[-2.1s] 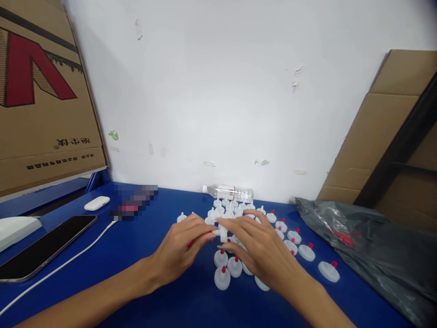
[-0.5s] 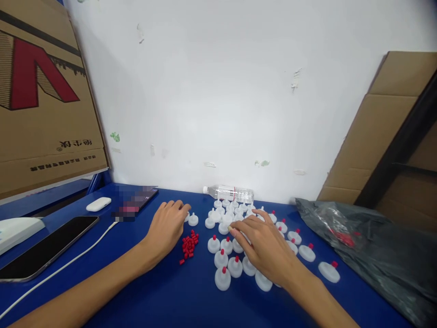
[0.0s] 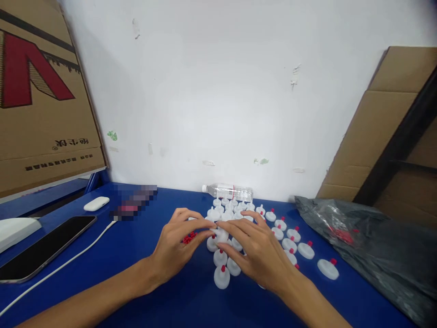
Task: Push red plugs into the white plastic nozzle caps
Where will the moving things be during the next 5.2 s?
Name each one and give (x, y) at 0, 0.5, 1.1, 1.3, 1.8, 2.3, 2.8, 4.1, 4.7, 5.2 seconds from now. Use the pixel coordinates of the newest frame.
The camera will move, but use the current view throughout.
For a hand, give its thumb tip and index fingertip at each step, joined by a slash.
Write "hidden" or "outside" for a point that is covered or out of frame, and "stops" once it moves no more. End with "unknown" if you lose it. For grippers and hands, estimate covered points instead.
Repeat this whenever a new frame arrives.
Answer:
white plastic nozzle cap: (221, 234) (226, 225) (227, 231) (226, 232) (219, 241) (206, 224) (205, 235) stops
white plastic nozzle cap: (193, 216) (193, 216) (193, 216) (193, 216) (193, 216) hidden hidden (223, 233) (227, 229) (226, 228)
small red plug: hidden hidden (215, 228) (214, 228) (210, 235) (208, 231) (206, 227) stops
small red plug: hidden hidden hidden hidden hidden hidden hidden hidden (193, 230) (205, 211)
left hand: (210, 231)/(215, 224) (198, 231)/(195, 234) (211, 229)/(215, 230) (212, 229)/(216, 228) (211, 232)/(210, 248) (204, 221)/(205, 224) (204, 222)/(211, 219) (208, 233)/(215, 230) (197, 230)/(194, 231) (202, 212)/(210, 211)
right hand: (222, 242)/(217, 226) (229, 232)/(224, 218) (228, 237)/(221, 222) (227, 239)/(219, 222) (221, 247)/(215, 234) (231, 232)/(226, 205) (231, 232)/(223, 214) (224, 242)/(219, 224) (227, 237)/(223, 221) (234, 233)/(221, 221)

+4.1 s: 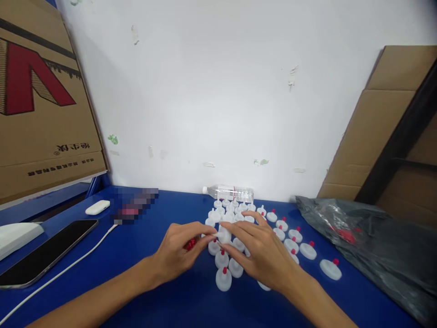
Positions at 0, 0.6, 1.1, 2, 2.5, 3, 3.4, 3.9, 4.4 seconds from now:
white plastic nozzle cap: (223, 235) (228, 231) (226, 230) (224, 239) (220, 245) (201, 210) (193, 220) (197, 227) (197, 227)
small red plug: hidden (194, 233) (206, 213) (213, 236) (210, 242) (205, 232) (201, 226) (198, 219) (198, 219)
left hand: (209, 235)/(216, 232) (198, 233)/(195, 233) (202, 215)/(211, 213) (213, 238)/(216, 241) (211, 239)/(205, 258) (196, 210)/(202, 208) (190, 215)/(196, 218) (196, 216)/(200, 217) (194, 235)/(196, 241)
right hand: (225, 244)/(220, 226) (228, 239)/(224, 223) (234, 235)/(222, 223) (225, 248)/(222, 235) (220, 252)/(217, 241) (242, 222)/(234, 211) (249, 217)/(244, 227) (250, 216)/(250, 229) (249, 214)/(246, 224)

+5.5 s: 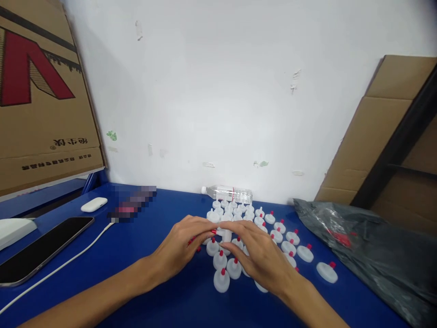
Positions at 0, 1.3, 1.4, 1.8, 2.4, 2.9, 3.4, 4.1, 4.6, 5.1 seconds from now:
white plastic nozzle cap: (225, 236) (244, 221) hidden hidden hidden hidden hidden hidden hidden hidden
white plastic nozzle cap: hidden hidden hidden hidden (250, 217) (230, 231) (228, 235) (224, 245) (233, 232) (250, 218)
small red plug: (214, 231) (245, 214) hidden hidden hidden hidden hidden hidden hidden hidden
small red plug: hidden hidden hidden hidden (208, 234) (215, 231) (215, 237) (213, 245) (226, 223) (251, 211)
left hand: (211, 233)/(220, 231) (204, 252)/(202, 252) (203, 252)/(201, 252) (203, 249)/(200, 253) (208, 238)/(217, 238) (212, 235)/(220, 231) (209, 233)/(222, 233) (209, 239)/(220, 247) (204, 222)/(211, 220) (196, 226)/(190, 236)
right hand: (228, 243)/(218, 226) (246, 220)/(246, 236) (244, 221)/(248, 240) (251, 216)/(245, 215) (245, 219)/(242, 213) (231, 239)/(221, 219) (229, 242)/(219, 227) (225, 251)/(223, 244) (229, 238)/(226, 237) (251, 219)/(245, 220)

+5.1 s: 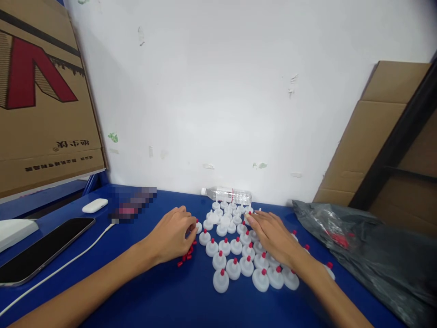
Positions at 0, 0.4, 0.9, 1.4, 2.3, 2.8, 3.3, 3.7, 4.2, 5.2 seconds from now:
white plastic nozzle cap: hidden hidden hidden (249, 209) (229, 212) (216, 219) (231, 213) (229, 215) (221, 216) (212, 224)
left hand: (196, 227)/(190, 237) (196, 237)/(192, 242) (194, 237)/(192, 244) (195, 240)/(196, 246) (198, 225)/(199, 231) (198, 217)/(201, 223) (196, 227)/(197, 234) (190, 231)/(195, 231) (197, 217)/(206, 221) (206, 222)/(206, 237)
right hand: (250, 220)/(244, 221) (255, 211)/(251, 220) (249, 203)/(256, 216) (249, 204)/(250, 209) (228, 215)/(222, 208) (218, 225)/(216, 219) (230, 212)/(226, 206) (227, 215)/(224, 210) (220, 223)/(219, 211) (211, 234)/(207, 224)

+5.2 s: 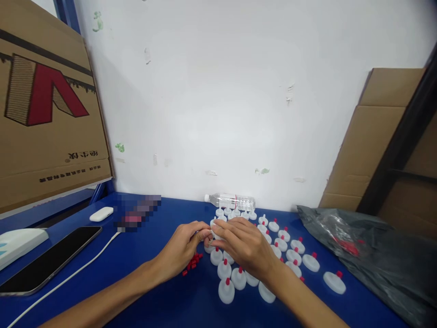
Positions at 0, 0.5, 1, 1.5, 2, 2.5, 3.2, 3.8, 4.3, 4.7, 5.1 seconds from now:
white plastic nozzle cap: (216, 231) (217, 225) (240, 222) hidden hidden hidden hidden hidden hidden hidden hidden
white plastic nozzle cap: hidden hidden hidden (233, 225) (229, 226) (231, 227) (228, 224) (216, 225) (215, 227) stops
small red plug: (208, 233) (223, 227) (236, 222) hidden hidden hidden hidden hidden hidden hidden hidden
left hand: (210, 229)/(210, 245) (213, 232)/(207, 250) (204, 261)/(201, 260) (206, 250)/(206, 253) (206, 244)/(211, 244) (208, 233)/(211, 233) (206, 230)/(210, 229) (206, 231)/(211, 224) (208, 226)/(213, 226) (205, 229)/(207, 242) (205, 226)/(213, 230)
right hand: (215, 241)/(211, 231) (224, 231)/(212, 228) (235, 224)/(239, 225) (233, 225)/(242, 234) (231, 225)/(225, 230) (230, 229)/(226, 224) (224, 235)/(225, 221) (227, 235)/(211, 230) (230, 233)/(211, 231) (227, 240)/(212, 246) (214, 239)/(207, 237)

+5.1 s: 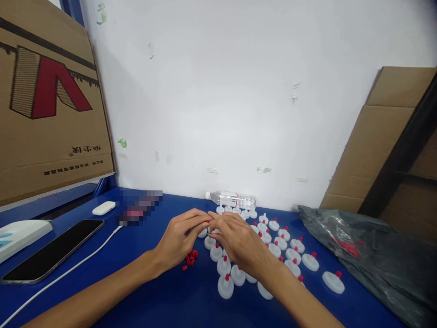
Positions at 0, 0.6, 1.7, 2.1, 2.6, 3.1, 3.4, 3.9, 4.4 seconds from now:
white plastic nozzle cap: (214, 225) (194, 223) hidden hidden hidden hidden hidden hidden hidden
white plastic nozzle cap: hidden hidden hidden (240, 217) (230, 220) (221, 230) (220, 229) (213, 233) (235, 216)
small red plug: hidden hidden hidden hidden (208, 234) (213, 229) (212, 228) (221, 221) (228, 214)
left hand: (206, 223)/(214, 227) (195, 215)/(194, 219) (202, 234)/(195, 243) (201, 257)/(200, 256) (209, 236)/(209, 238) (212, 232)/(216, 232) (211, 230)/(216, 232) (209, 230)/(202, 246) (207, 226)/(208, 233)
right hand: (214, 235)/(208, 233) (231, 221)/(232, 227) (238, 226)/(239, 228) (240, 216)/(239, 218) (231, 223)/(227, 216) (217, 238)/(216, 225) (216, 235)/(215, 223) (211, 242)/(207, 234) (233, 216)/(230, 213)

